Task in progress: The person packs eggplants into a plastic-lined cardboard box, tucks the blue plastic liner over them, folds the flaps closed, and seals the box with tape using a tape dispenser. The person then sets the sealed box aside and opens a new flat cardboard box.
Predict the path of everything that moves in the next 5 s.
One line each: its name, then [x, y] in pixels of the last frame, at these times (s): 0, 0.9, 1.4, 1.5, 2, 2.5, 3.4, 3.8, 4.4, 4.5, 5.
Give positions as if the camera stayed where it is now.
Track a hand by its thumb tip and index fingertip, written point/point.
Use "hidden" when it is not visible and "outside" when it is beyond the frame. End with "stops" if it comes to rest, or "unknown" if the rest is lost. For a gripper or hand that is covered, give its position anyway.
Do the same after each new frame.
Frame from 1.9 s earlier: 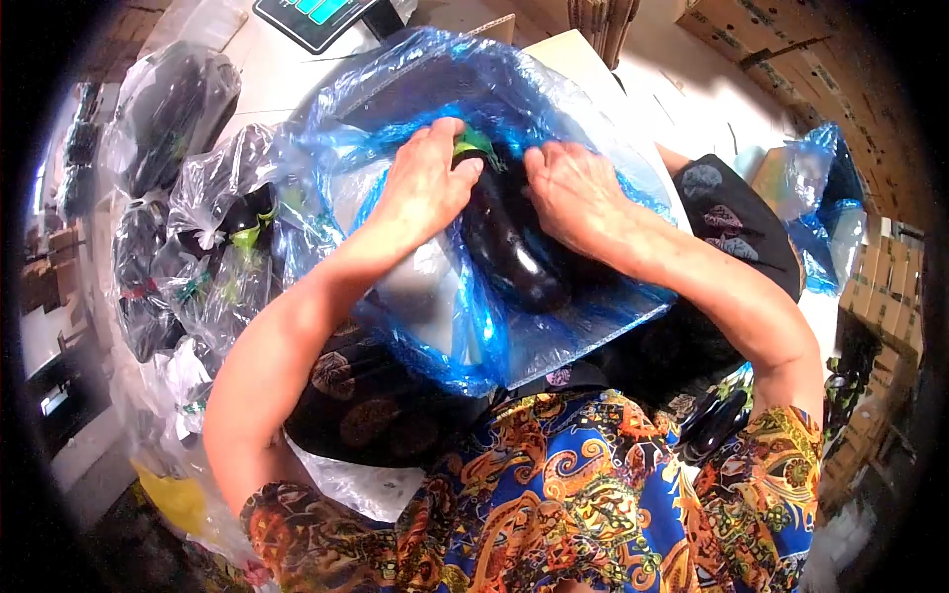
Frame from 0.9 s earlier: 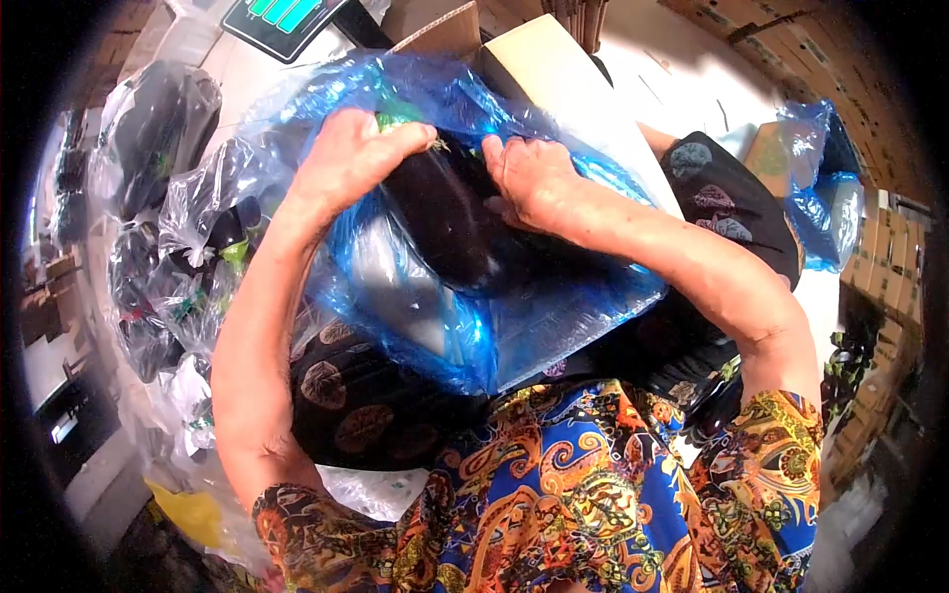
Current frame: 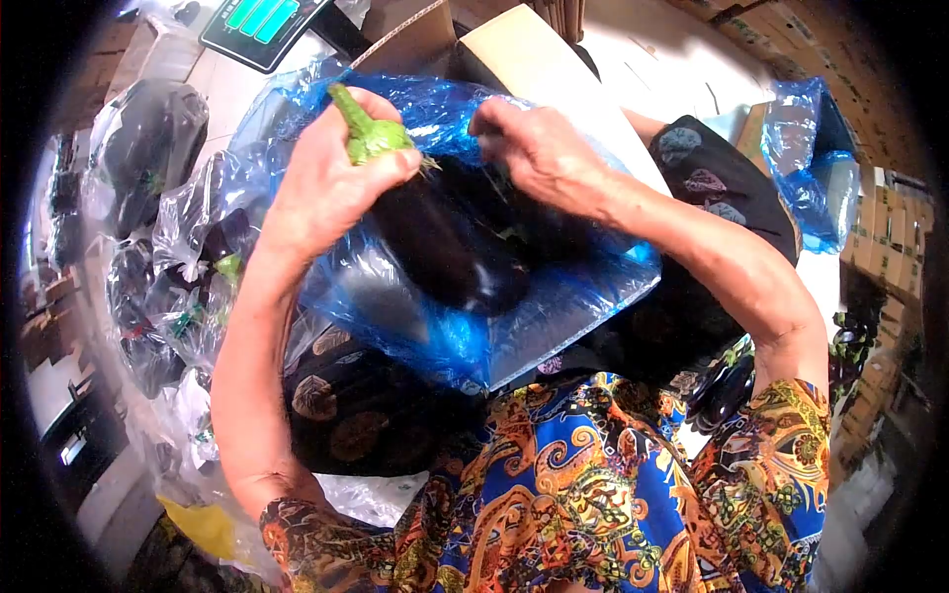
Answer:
long eggplant with green stem: [433, 222] [494, 199] [528, 185] [522, 182] [511, 190] [452, 209] [469, 217] [469, 216] [478, 251] stops
plump eggplant with dried calyx tip: hidden [613, 222] [624, 186] [623, 184] [612, 190] [585, 202] [622, 147] [634, 146] [726, 167] [587, 236] [374, 275]
blue plastic liner: [474, 289] [422, 238] [422, 238] [422, 238] [422, 238] [440, 272] [445, 221] [439, 226] [427, 267] [427, 267] [447, 220]
left hand: [410, 153]/[390, 129] [458, 108]/[451, 137] [486, 246]/[499, 221] [472, 253]/[481, 240] [486, 220]/[485, 197] [436, 170]/[437, 134] [447, 122]/[439, 135] [444, 135]/[395, 128] [478, 236]/[469, 77] [515, 323]/[537, 94] [380, 330]/[389, 230]
right hand: [493, 138]/[479, 123] [480, 229]/[518, 181] [518, 188]/[521, 138] [513, 185]/[519, 135] [492, 194]/[516, 160] [503, 159]/[478, 101] [515, 33]/[527, 48] [542, 19]/[552, 38] unknown

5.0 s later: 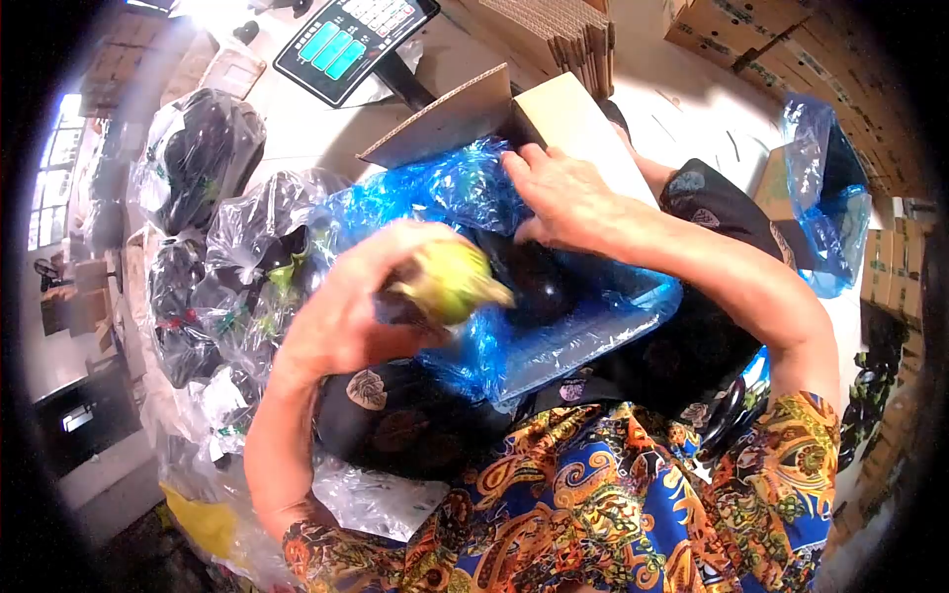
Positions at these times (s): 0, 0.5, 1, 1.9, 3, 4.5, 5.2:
plump eggplant with dried calyx tip: [437, 285] [544, 197] hidden hidden hidden hidden hidden
blue plastic liner: [497, 252] [499, 252] [503, 270] [479, 275] [459, 280] [461, 246] [465, 235]
left hand: [435, 333]/[455, 248] [509, 202]/[561, 175] [504, 216]/[503, 200] [375, 236]/[334, 166] [460, 353]/[468, 331] [478, 298]/[477, 299] [456, 208]/[453, 212]
right hand: [530, 212]/[508, 164] [564, 106]/[566, 109] [516, 183]/[508, 170] [604, 302]/[598, 252] [574, 344]/[573, 314] [485, 202]/[457, 194] [480, 251]/[470, 227]

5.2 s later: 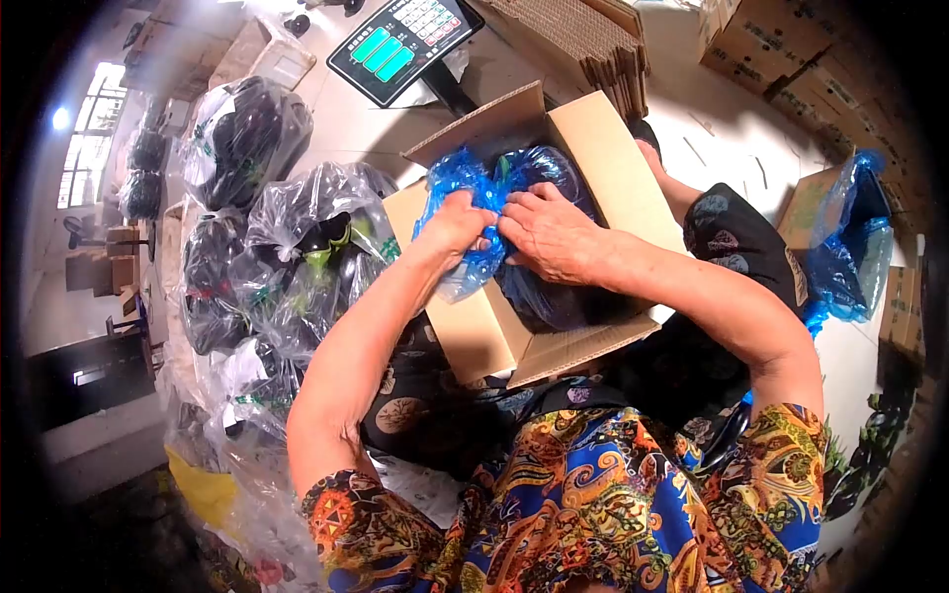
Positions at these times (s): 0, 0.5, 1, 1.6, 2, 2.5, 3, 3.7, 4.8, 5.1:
blue plastic liner: [501, 237] [508, 236] [524, 245] [536, 246] [538, 237] [545, 233] [547, 235] [532, 236] [548, 250] [550, 247]
left hand: [495, 212]/[492, 215] [486, 231]/[475, 228] [515, 212]/[494, 192] [543, 191]/[509, 167] [581, 178]/[555, 158] [567, 180]/[570, 164] [583, 174]/[579, 166] [591, 191]/[561, 168] [578, 209]/[578, 181] [584, 197]/[581, 184]
right hand: [514, 254]/[506, 231] [534, 204]/[518, 187] [532, 203]/[547, 172] [546, 162]/[555, 159] [608, 279]/[621, 267] [604, 325]/[605, 328] [591, 314]/[592, 310] [569, 279]/[577, 251] [608, 179]/[634, 154] [608, 179]/[638, 152]

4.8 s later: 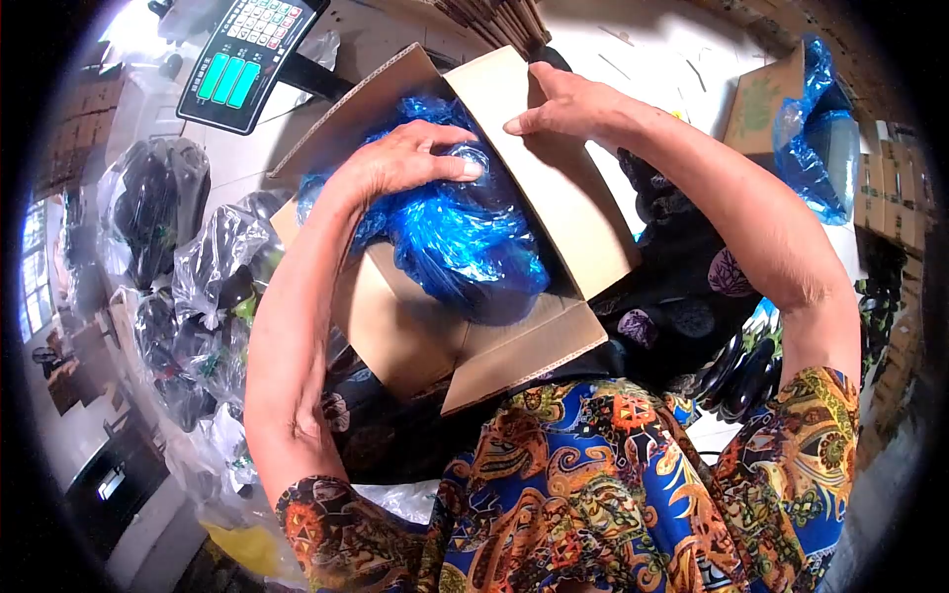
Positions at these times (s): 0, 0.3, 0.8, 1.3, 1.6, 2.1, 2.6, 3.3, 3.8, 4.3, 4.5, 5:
blue plastic liner: [457, 230] [459, 226] [458, 226] [434, 214] [427, 215] [389, 210] [381, 288] [429, 276] [462, 300] [450, 296] [435, 309] [406, 278]
left hand: [476, 177]/[472, 140] [480, 159]/[476, 142] [480, 171]/[476, 147] [333, 188]/[321, 170] [376, 200]/[372, 177] [264, 207]/[263, 190] [185, 242]/[183, 224] [441, 411]/[441, 407] [407, 406]/[397, 401] [417, 276]/[395, 227] [377, 236]/[366, 223] [315, 145]/[309, 145]
right hand: [504, 129]/[531, 89] [504, 129]/[536, 85] [500, 125]/[532, 84] [490, 128]/[482, 88] [484, 181]/[447, 141] [463, 190]/[449, 155] [517, 360]/[517, 332] [643, 302]/[690, 266] [662, 398]/[687, 386] [652, 358]/[644, 345] [650, 411]/[635, 384] [442, 219]/[448, 193]

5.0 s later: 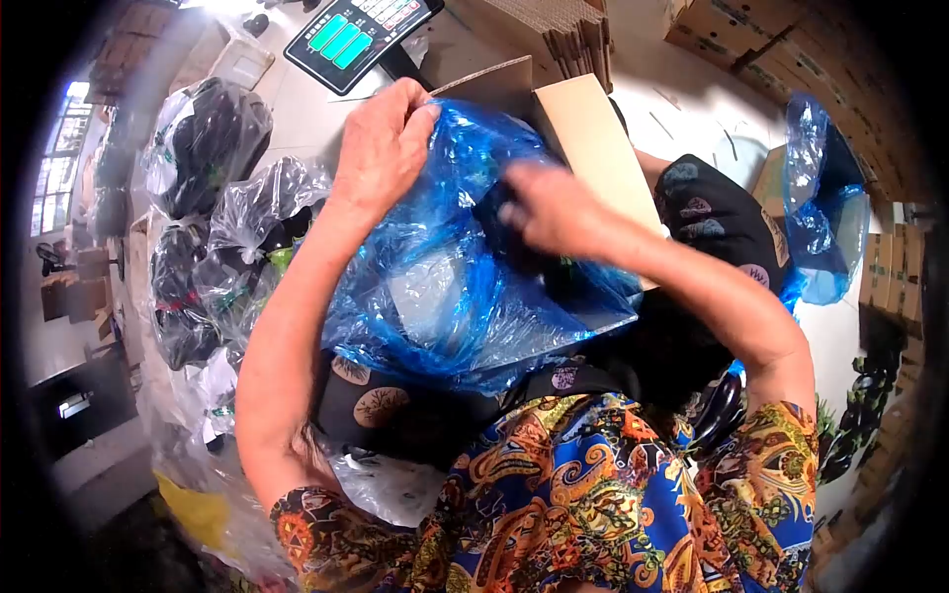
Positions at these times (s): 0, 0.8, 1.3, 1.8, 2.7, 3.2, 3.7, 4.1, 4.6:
plump eggplant with dried calyx tip: hidden [543, 191] [435, 123] [545, 175] [543, 175] [542, 174] [432, 151] [447, 216] [454, 203]
blue plastic liner: [467, 252] [486, 236] [499, 236] [491, 275] [507, 213] [496, 215] [536, 210] [484, 254] [475, 271]
left hand: [431, 110]/[423, 110] [548, 203]/[533, 148] [413, 149]/[389, 59] [540, 208]/[574, 179] [563, 241]/[599, 209] [555, 253]/[590, 199] [347, 91]/[374, 80] [437, 147]/[432, 171] [442, 138]/[423, 143]
right hand: [508, 213]/[516, 194] [621, 173]/[579, 136] [631, 151]/[631, 144] [615, 187]/[616, 169] [665, 128]/[656, 115] [662, 120]/[654, 107] [664, 95]/[681, 65] [529, 232]/[507, 212] [488, 193]/[473, 178]

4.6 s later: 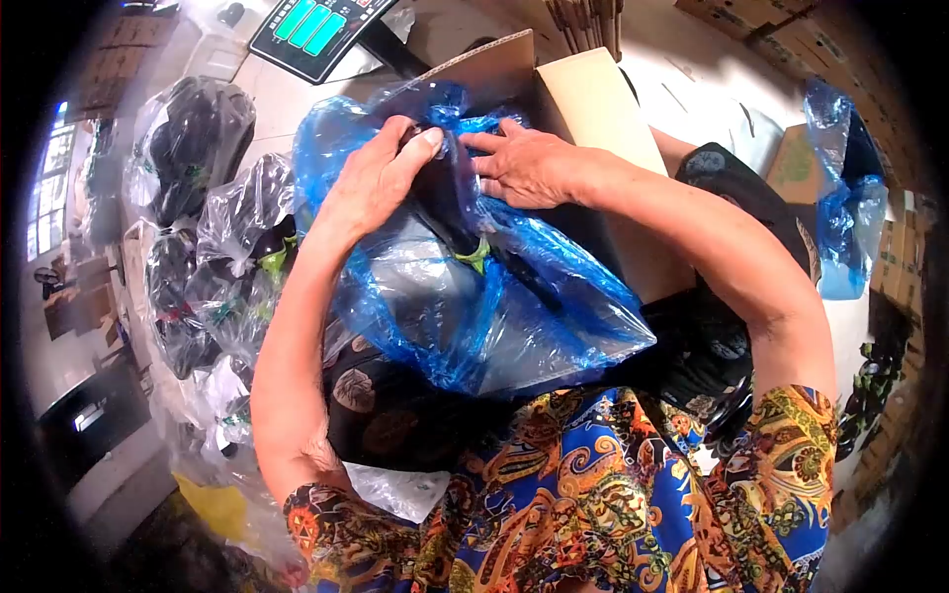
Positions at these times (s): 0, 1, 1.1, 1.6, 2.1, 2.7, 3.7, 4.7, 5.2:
plump eggplant with dried calyx tip: [448, 200] [473, 217] [469, 223] [467, 233] [467, 233] hidden hidden hidden hidden
blue plastic liner: [474, 267] [473, 287] [477, 284] [475, 275] [495, 261] [510, 250] [509, 245] [467, 224] [475, 204]
left hand: [429, 133]/[409, 135] [469, 204]/[451, 148] [451, 204]/[436, 171] [421, 227]/[411, 210] [464, 331]/[457, 299] [520, 245]/[488, 222] [514, 251]/[508, 217] [439, 196]/[444, 177] [383, 179]/[370, 146]
right hand: [484, 184]/[467, 166] [500, 174]/[494, 169] [520, 216]/[512, 210] [520, 251]/[509, 220] [564, 323]/[583, 323] [524, 192]/[503, 143] [525, 157]/[542, 146] [529, 286]/[493, 184] [509, 148]/[500, 132]

